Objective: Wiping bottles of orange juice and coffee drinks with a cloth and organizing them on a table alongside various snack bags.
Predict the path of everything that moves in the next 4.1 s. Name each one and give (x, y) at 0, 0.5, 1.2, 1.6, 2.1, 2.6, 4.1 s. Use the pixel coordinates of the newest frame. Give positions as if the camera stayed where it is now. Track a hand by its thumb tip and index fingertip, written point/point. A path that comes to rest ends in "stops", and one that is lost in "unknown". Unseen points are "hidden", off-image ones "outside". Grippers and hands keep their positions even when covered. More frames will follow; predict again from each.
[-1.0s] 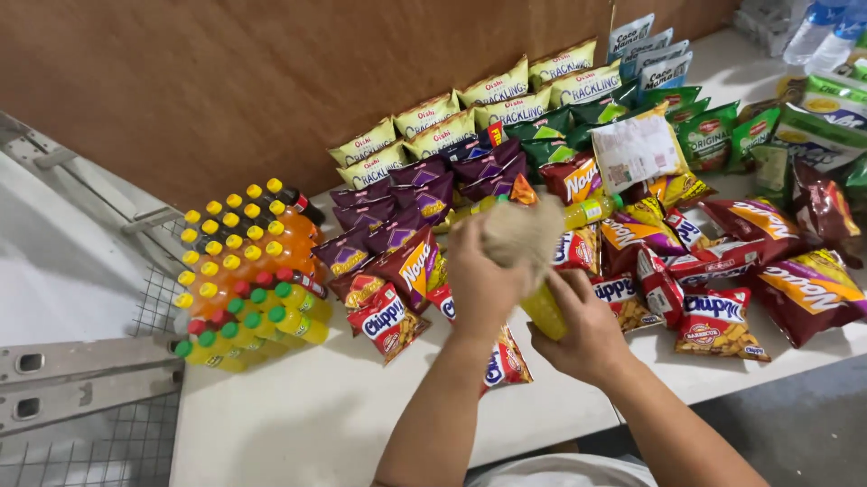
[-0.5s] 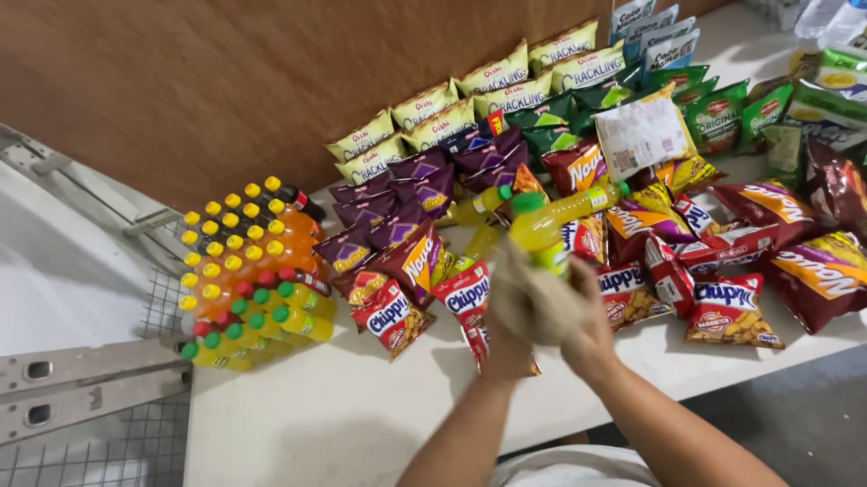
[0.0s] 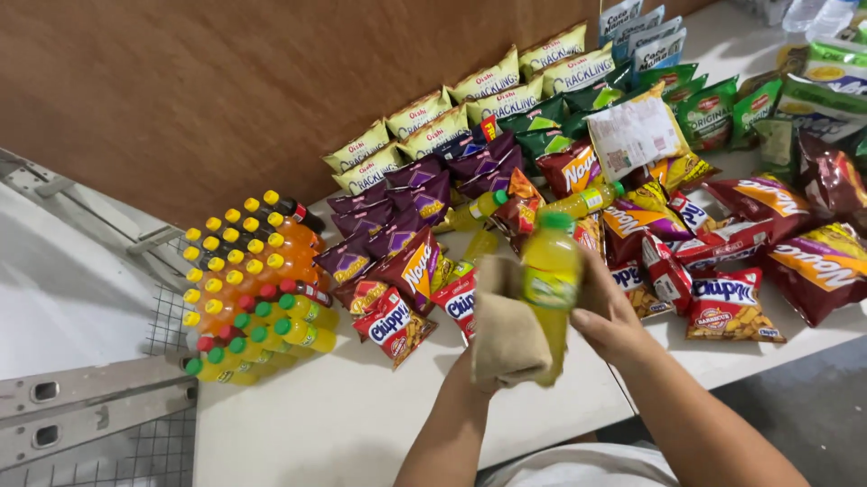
beige cloth: (507, 331) (477, 333) (330, 447) (307, 429) (283, 409) (337, 408) (422, 322)
yellow juice bottle with green cap: (550, 288) (519, 300) (289, 402) (235, 406) (221, 393) stops
yellow juice bottle with green cap: (580, 204) (580, 204) (580, 204) (580, 204) (580, 204) (578, 206) (489, 375)
left hand: (536, 321)/(533, 288) (497, 343)/(499, 322) (311, 443)/(283, 439) (261, 408)/(264, 403) (269, 416)/(268, 418) (372, 417)/(351, 418) (395, 303)/(419, 320)
right hand: (573, 320)/(558, 247) (518, 320)/(532, 267) (303, 420)/(297, 382) (256, 424)/(256, 390) (366, 364)/(364, 349) (584, 187)/(629, 197) (478, 411)/(460, 316)

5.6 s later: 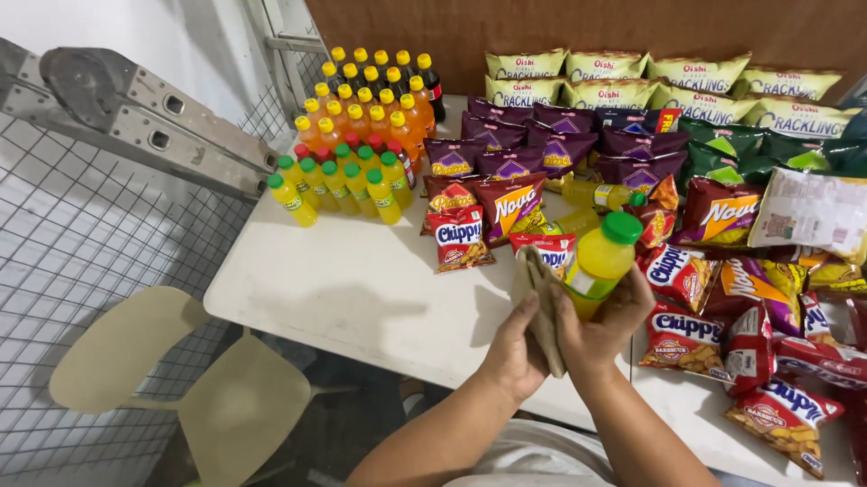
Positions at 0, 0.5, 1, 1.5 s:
beige cloth: (539, 304) (484, 306) (365, 274) (330, 291)
yellow juice bottle with green cap: (597, 268) (520, 260) (392, 238) (301, 215)
left hand: (523, 285)/(551, 281) (487, 267)/(509, 276) (381, 264)/(379, 266) (331, 285)/(326, 280)
right hand: (550, 291)/(630, 264) (516, 306)/(544, 247) (406, 278)/(427, 244) (324, 250)/(340, 227)

